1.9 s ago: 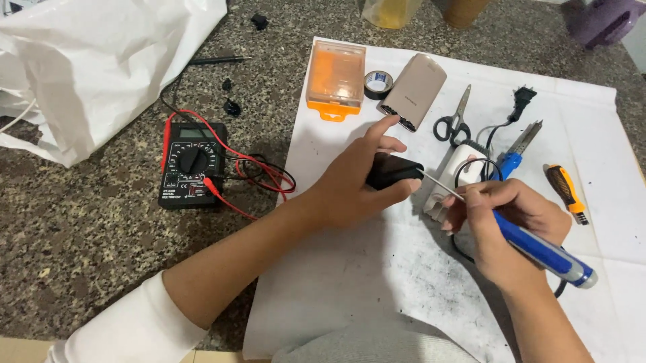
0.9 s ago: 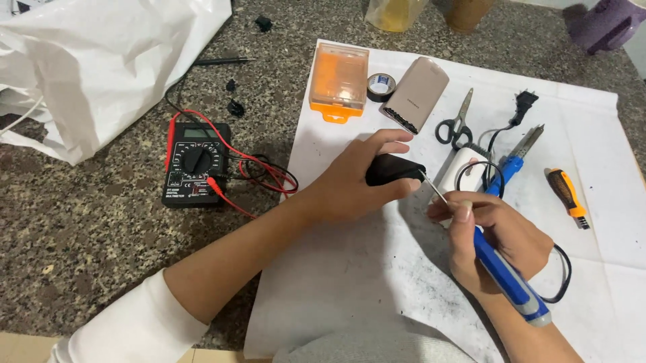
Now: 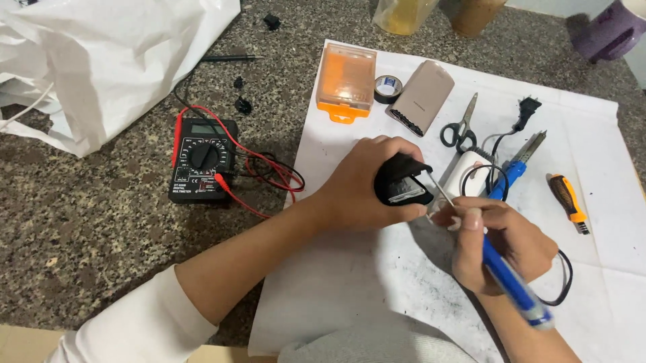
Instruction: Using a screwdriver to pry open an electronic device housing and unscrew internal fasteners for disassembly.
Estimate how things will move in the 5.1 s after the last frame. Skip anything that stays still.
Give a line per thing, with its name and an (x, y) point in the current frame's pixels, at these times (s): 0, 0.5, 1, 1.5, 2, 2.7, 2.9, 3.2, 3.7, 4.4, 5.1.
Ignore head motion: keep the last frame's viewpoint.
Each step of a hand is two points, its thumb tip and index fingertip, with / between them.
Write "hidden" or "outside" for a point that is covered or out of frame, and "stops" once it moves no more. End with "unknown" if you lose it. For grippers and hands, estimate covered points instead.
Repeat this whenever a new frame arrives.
blue and grey screwdriver: (490, 256) (533, 236) (516, 180) (498, 222) (498, 222) (498, 222) (498, 222) (502, 238) (559, 135) (541, 130) (541, 130)
black device cover: (400, 169) (366, 133) (398, 138) (382, 163) (391, 200) (396, 191) (388, 184) (388, 184) (391, 182) (401, 193) (462, 231)
black device body with silver battery: (405, 191) (399, 206) (399, 206) (399, 206) (399, 206) (399, 206) (399, 206) (399, 206) (399, 206) (401, 216) (380, 173)
white and black cleaning brush tool: (464, 182) (464, 182) (464, 182) (464, 182) (474, 183) (477, 186) (476, 190) (476, 190) (476, 190) (475, 186) (540, 187)
left hand: (420, 209)/(420, 165) (378, 121)/(387, 125) (386, 163)/(406, 98) (384, 137)/(386, 121) (393, 158)/(399, 139) (412, 180)/(403, 160) (396, 165)/(391, 151) (391, 181)/(396, 156) (408, 170)/(395, 154) (409, 245)/(411, 157) (482, 300)/(452, 190)
right hand: (471, 208)/(468, 237) (502, 181)/(490, 212) (457, 184)/(486, 148) (477, 175)/(480, 167) (450, 188)/(466, 172) (449, 200)/(502, 160) (436, 214)/(471, 206) (436, 255)/(445, 239) (498, 155)/(504, 166) (437, 218)/(466, 171) (606, 195)/(557, 177)

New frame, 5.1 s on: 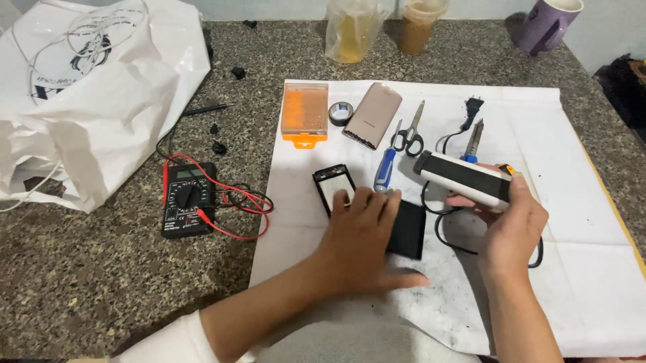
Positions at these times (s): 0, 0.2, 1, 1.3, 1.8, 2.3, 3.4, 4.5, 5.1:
black device cover: (404, 229) (400, 222) (379, 199) (378, 200) (379, 198) (381, 197) (383, 199) (383, 200) (377, 193)
black device body with silver battery: (335, 190) (331, 185) (348, 198) (351, 199) (351, 194) (351, 192) (351, 187) stops
white and black cleaning brush tool: (466, 180) (461, 180) (417, 162) (419, 166) (418, 163) (408, 167) (407, 169) (396, 174) (396, 188)
left hand: (425, 286)/(394, 195) (406, 271)/(387, 194) (387, 226)/(365, 173) (384, 230)/(372, 159) (385, 227)/(372, 154) (385, 225)/(372, 155) (375, 223)/(369, 146) stops
right hand: (517, 180)/(482, 170) (499, 179)/(476, 170) (399, 166)/(400, 162) (399, 176)/(402, 166) (401, 168)/(407, 164) (388, 182)/(393, 169) (386, 184)/(392, 165) (375, 187)/(385, 171) (384, 205)/(392, 197)

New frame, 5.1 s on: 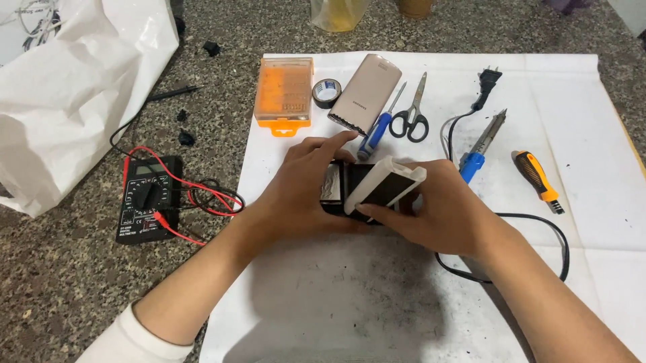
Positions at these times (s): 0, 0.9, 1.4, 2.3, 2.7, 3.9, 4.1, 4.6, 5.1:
white and black cleaning brush tool: (385, 187) (412, 148) (431, 135) (420, 156) (411, 180) (380, 178) (380, 176) (389, 163) (397, 154)
left hand: (365, 227)/(357, 135) (367, 215)/(367, 152) (371, 220)/(368, 141) (370, 222)/(354, 137) (369, 217)/(353, 132) (365, 221)/(347, 130) (365, 226)/(351, 132) stops
right hand: (369, 208)/(380, 196) (396, 164)/(395, 144) (408, 143)/(424, 131) (398, 163)/(397, 152) (391, 189)/(399, 188) (363, 196)/(358, 176) (362, 194)/(359, 179) (370, 175)/(371, 157) (380, 170)/(402, 176)

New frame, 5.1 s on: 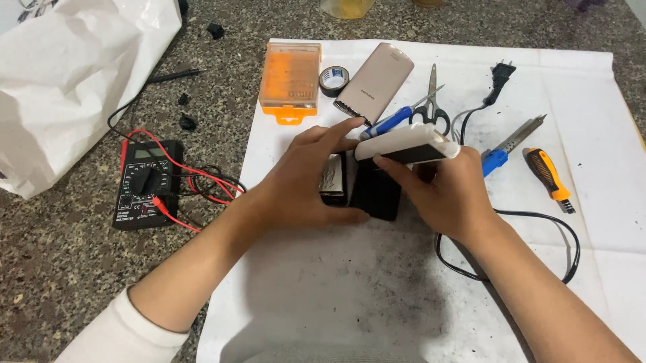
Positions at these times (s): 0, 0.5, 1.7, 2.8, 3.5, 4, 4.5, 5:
left hand: (363, 220)/(364, 122) (364, 222)/(365, 124) (363, 222)/(364, 126) (363, 214)/(364, 128) (364, 215)/(361, 120) (364, 217)/(364, 141) (367, 222)/(366, 152) (367, 201)/(363, 154)
right hand: (388, 162)/(411, 169) (384, 168)/(392, 175) (380, 164)/(389, 153) (392, 155)/(394, 145) (388, 166)/(429, 195) (385, 172)/(424, 194) (386, 167)/(410, 182) (383, 174)/(425, 194)

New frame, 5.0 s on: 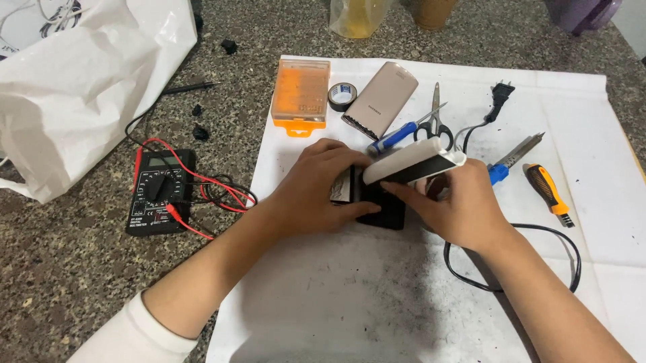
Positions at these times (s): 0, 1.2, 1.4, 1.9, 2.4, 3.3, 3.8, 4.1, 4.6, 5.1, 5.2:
black device cover: (383, 203) (376, 179) (382, 179) (375, 168) (384, 186) (385, 183) (385, 186) (395, 179) (391, 178) (380, 168) (377, 166)
black device body with silver battery: (342, 187) (329, 195) (327, 198) (329, 204) stops
white and black cleaning brush tool: (413, 164) (456, 142) (478, 133) (471, 154) (480, 146) (491, 144) (473, 154) (504, 143) (497, 146) (489, 151) (484, 151)
left hand: (375, 212)/(372, 167) (376, 211)/(373, 150) (381, 211)/(375, 157) (377, 186)/(366, 159) (391, 221)/(373, 172) (389, 218)/(381, 151) (392, 220)/(388, 143) (366, 195)/(397, 137) (368, 176)/(382, 168) (344, 175)/(370, 160) (350, 170)/(368, 158)
right hand: (391, 186)/(432, 206) (426, 159)/(443, 160) (442, 133)/(462, 134) (433, 164)/(465, 172) (441, 149)/(465, 157) (451, 148)/(467, 166) (431, 161)/(452, 158) (468, 146)/(473, 160) (456, 155)/(471, 162) (452, 159)/(460, 160) (446, 159)/(455, 166)

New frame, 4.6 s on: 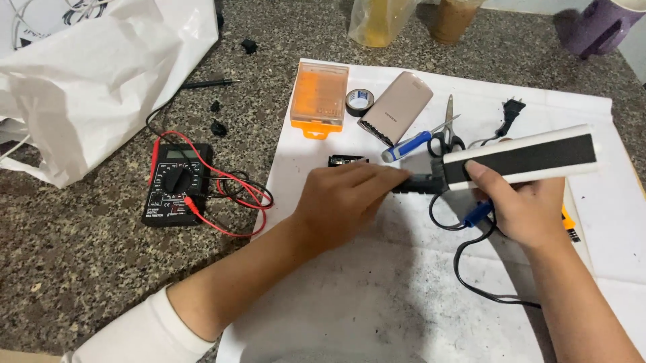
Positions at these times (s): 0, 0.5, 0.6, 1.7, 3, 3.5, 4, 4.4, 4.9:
black device cover: (414, 184) (402, 174) (400, 172) (379, 171) (380, 181) (382, 176) (381, 160) (396, 172) (392, 173)
white and black cleaning brush tool: (514, 159) (506, 164) (502, 164) (494, 161) (477, 169) (485, 168) (487, 163) (470, 171) (470, 172)
left hand: (390, 181)/(406, 174) (365, 178)/(394, 165) (372, 174)/(393, 164) (372, 152)/(372, 150) (373, 160)/(374, 158) (377, 150)/(376, 148) (373, 158)/(366, 127) (407, 210)/(398, 140) (412, 204)/(400, 140)
right hand: (473, 166)/(487, 173) (470, 170)/(477, 171) (464, 170)/(472, 176) (454, 160)/(468, 182) (440, 173)/(446, 190) (442, 175)/(438, 172) (470, 153)/(445, 149) (442, 171)/(430, 150) (443, 171)/(426, 167)

